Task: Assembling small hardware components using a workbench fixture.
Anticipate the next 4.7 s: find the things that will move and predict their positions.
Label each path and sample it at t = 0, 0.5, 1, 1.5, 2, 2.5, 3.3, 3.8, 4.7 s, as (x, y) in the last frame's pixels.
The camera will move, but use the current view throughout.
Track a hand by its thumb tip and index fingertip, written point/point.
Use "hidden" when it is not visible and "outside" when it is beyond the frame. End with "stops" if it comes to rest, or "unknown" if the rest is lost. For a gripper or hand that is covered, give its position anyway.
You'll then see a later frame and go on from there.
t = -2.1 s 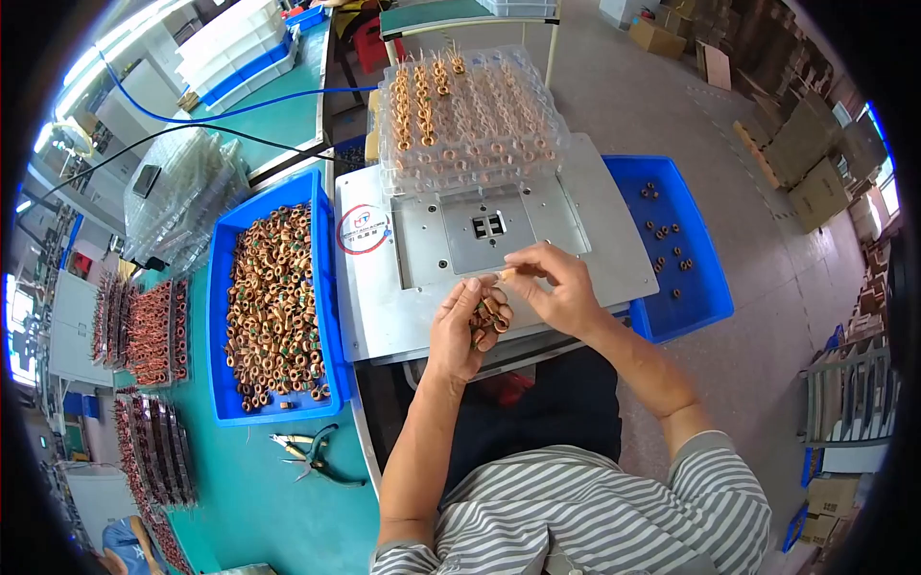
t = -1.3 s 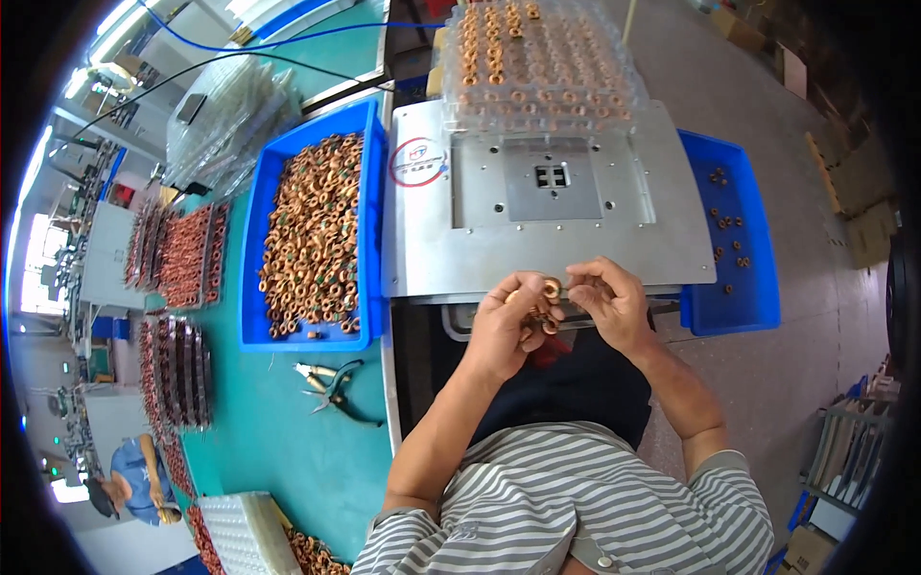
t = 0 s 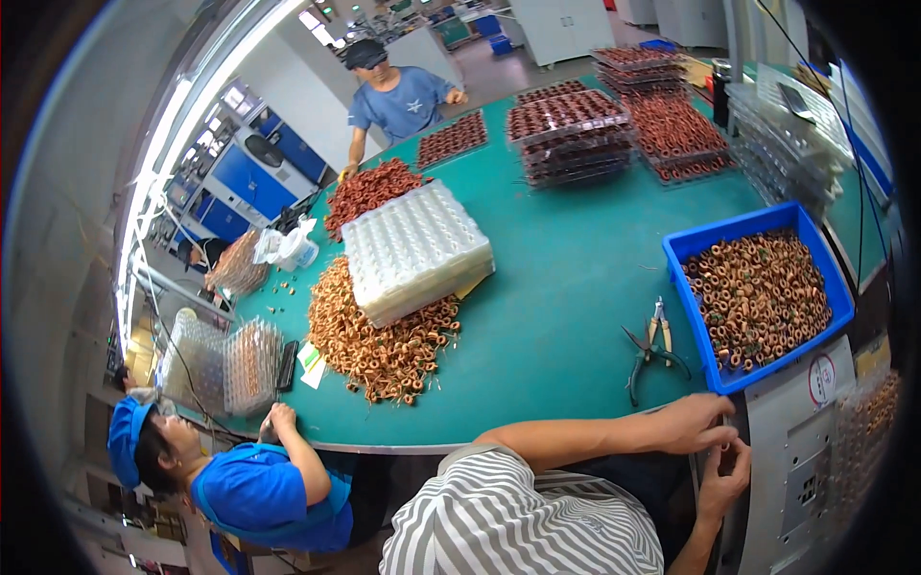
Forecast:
left hand: (729, 432)/(731, 413) (588, 375)/(593, 385) (271, 252)/(284, 244) (437, 221)/(450, 213) (837, 396)/(843, 396) (845, 381)/(851, 382) (844, 381)/(849, 380) (844, 380)/(849, 380) (802, 493)/(808, 491)
right hand: (718, 447)/(729, 441) (661, 439)/(670, 425) (621, 446)/(622, 439) (640, 472)/(643, 464) (804, 522)/(814, 511) (868, 425)/(866, 435) (813, 506)/(820, 501) (803, 505)/(809, 501) (783, 522)/(786, 523)

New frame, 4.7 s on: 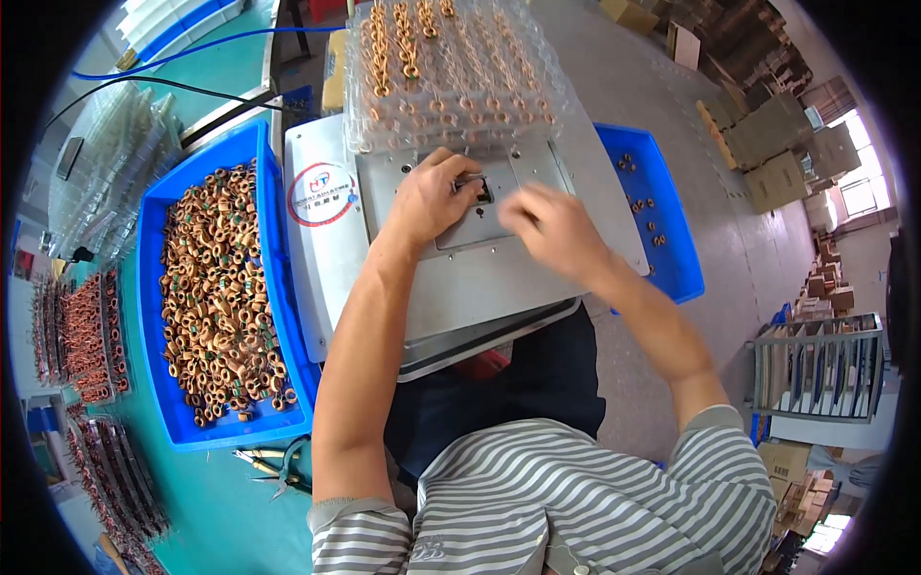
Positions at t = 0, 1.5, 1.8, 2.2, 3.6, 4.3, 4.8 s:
copper-wound ring coil: (429, 33) (429, 33) (429, 33) (436, 32) (475, 169) (518, 165) (499, 170)
left hand: (473, 186)/(473, 176) (482, 177)/(477, 169) (479, 173)/(477, 164) (479, 169)/(475, 159) (477, 145)/(485, 151) (438, 125)/(447, 138) (434, 124)/(445, 138)
right hand: (509, 219)/(511, 213) (524, 334)/(515, 331) (469, 42)/(469, 37) (429, 25)/(437, 25) (502, 186)/(504, 187) (511, 172)/(514, 160) (497, 173)/(494, 165)

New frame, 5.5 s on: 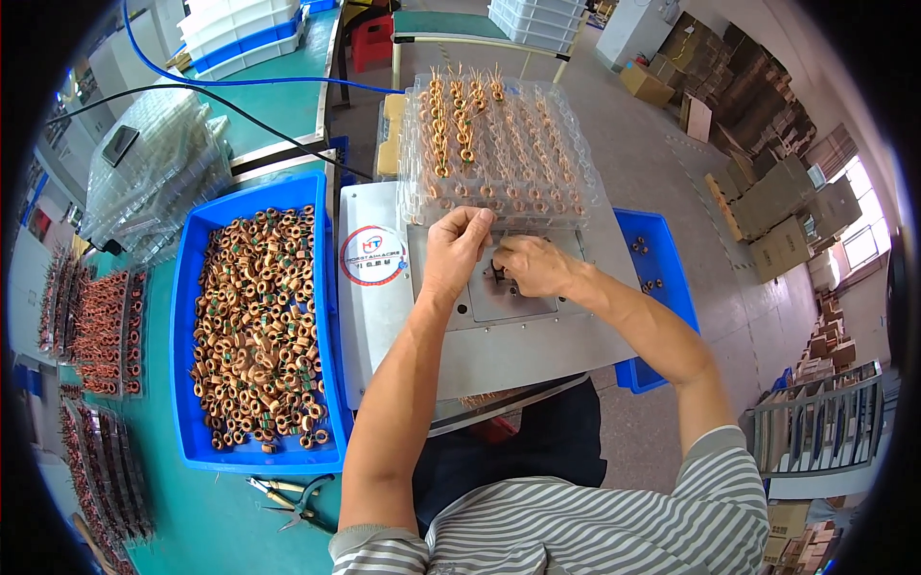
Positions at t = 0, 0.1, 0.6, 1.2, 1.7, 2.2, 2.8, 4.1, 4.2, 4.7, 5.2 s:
copper-wound ring coil: (501, 270) (501, 271) (504, 268) (508, 265) (489, 251) hidden hidden hidden hidden hidden hidden
copper-wound ring coil: (466, 155) (466, 155) (466, 155) (466, 150) (479, 142) (461, 136) (501, 229) (524, 255) (533, 258) (541, 256) (528, 252)
left hand: (487, 212)/(493, 222) (487, 211)/(493, 222) (495, 225)/(489, 233) (513, 271)/(509, 263) (497, 215)/(498, 228) (486, 209)/(495, 220) (498, 215)/(504, 218) (526, 241)/(522, 240) (524, 237)/(521, 238) (494, 214)/(495, 222) (496, 215)/(497, 224)
right hand: (511, 273)/(505, 268) (513, 274)/(506, 269) (515, 268)/(508, 264) (463, 141)/(473, 147) (478, 146)/(486, 135) (466, 135)/(472, 132) (522, 232)/(521, 224) (530, 254)/(530, 249) (535, 253)/(535, 246) (538, 262)/(537, 250) (529, 258)/(527, 248)

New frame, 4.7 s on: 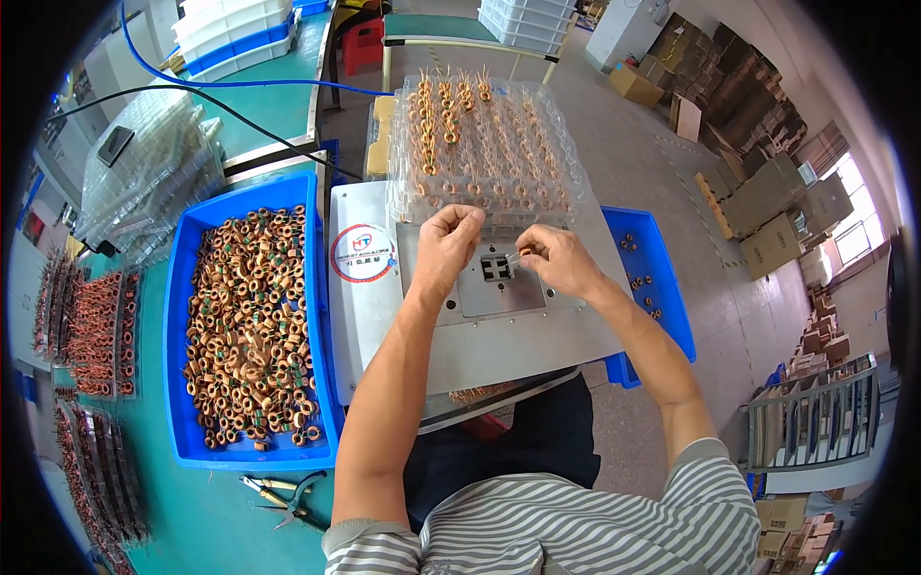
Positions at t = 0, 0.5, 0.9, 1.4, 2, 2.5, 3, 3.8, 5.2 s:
copper-wound ring coil: (527, 252) (514, 248) (508, 250) (489, 266) (495, 269) (492, 265) (483, 252) hidden hidden
copper-wound ring coil: (450, 138) (450, 138) (450, 138) (450, 138) (450, 138) (450, 138) (451, 127) (485, 219) (493, 246)
left hand: (479, 210)/(481, 218) (482, 212)/(483, 220) (484, 213)/(485, 221) (484, 216)/(485, 224) (486, 219)/(486, 227) (497, 270)/(488, 261) (492, 213)/(501, 221) (487, 218)/(488, 203) (493, 223)/(498, 227)
right hand: (524, 258)/(523, 246) (515, 254)/(513, 244) (508, 256)/(503, 247) (497, 267)/(491, 263) (498, 270)/(494, 267) (461, 145)/(467, 140) (458, 126)/(464, 126) (528, 218)/(524, 216) (512, 255)/(511, 252)

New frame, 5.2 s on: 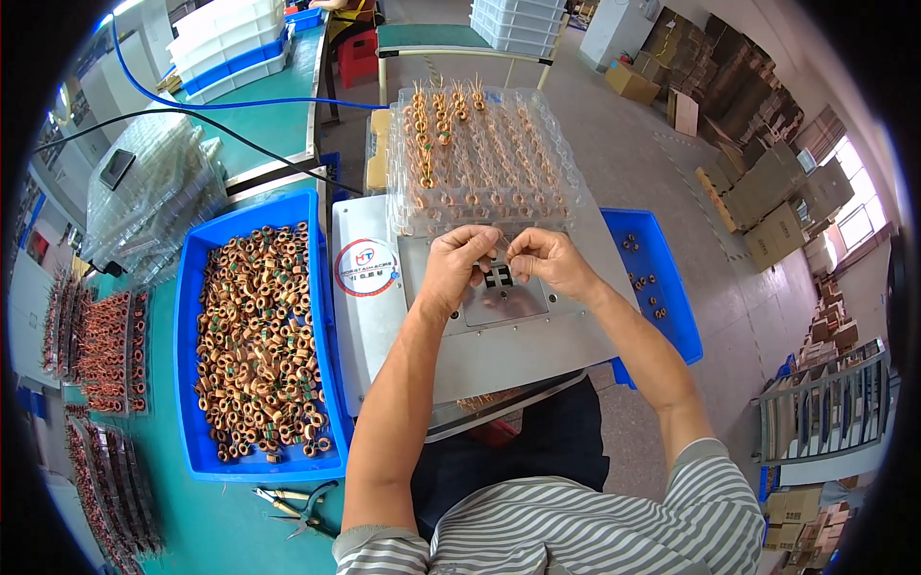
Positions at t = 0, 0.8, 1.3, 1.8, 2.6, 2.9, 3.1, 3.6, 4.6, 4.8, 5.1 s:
copper-wound ring coil: (492, 254) (530, 257) (520, 258) (509, 259) (492, 275) (490, 276) (491, 276) (507, 235) (496, 232) (496, 236) (490, 238)
left hand: (491, 232)/(496, 236) (473, 221)/(479, 227) (472, 222)/(478, 226) (472, 222)/(478, 227) (474, 223)/(480, 228) (476, 223)/(481, 230) (476, 224)/(481, 231) (473, 223)/(483, 234) (480, 224)/(488, 217) stops
right hand: (511, 263)/(510, 260) (526, 260)/(527, 251) (521, 264)/(519, 257) (512, 265)/(509, 259) (504, 275)/(498, 271) (502, 277)/(494, 273) (504, 276)/(496, 274) (510, 240)/(508, 232) (501, 242)/(503, 223) (500, 244)/(503, 227) (497, 237)/(498, 220)

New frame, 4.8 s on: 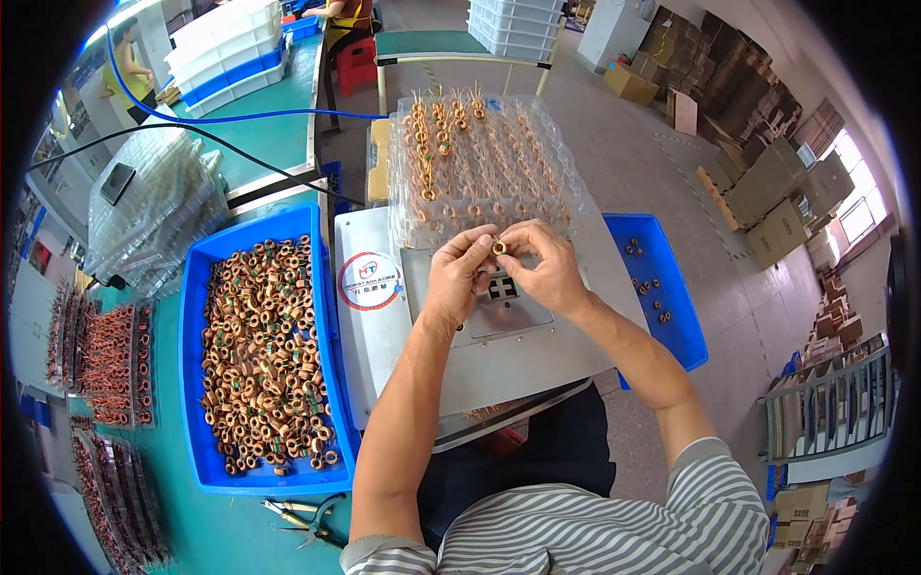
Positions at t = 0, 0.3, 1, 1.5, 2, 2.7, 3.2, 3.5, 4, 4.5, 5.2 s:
copper-wound ring coil: (499, 249) (494, 251) (478, 255) hidden hidden hidden hidden hidden hidden hidden hidden
copper-wound green ring coil: (442, 149) (442, 149) (441, 151) (483, 238) (482, 256) (481, 259) (536, 250) (530, 264) (518, 261) (506, 276) (496, 292)
left hand: (486, 237)/(493, 230) (488, 239)/(492, 233) (469, 230)/(473, 243) (477, 230)/(479, 226) (508, 251)/(505, 246) (510, 255)/(510, 252) (486, 237)/(488, 241) (474, 233)/(477, 237) (475, 234)/(479, 238) (477, 236)/(481, 239) (482, 240)/(485, 245)
right hand: (504, 256)/(507, 239) (501, 249)/(501, 233) (441, 146)/(451, 140) (498, 221)/(504, 216) (511, 257)/(514, 251) (512, 265)/(513, 260) (524, 257)/(527, 249) (525, 269)/(523, 260) (515, 270)/(512, 259) (506, 279)/(501, 273) (503, 292)/(499, 288)

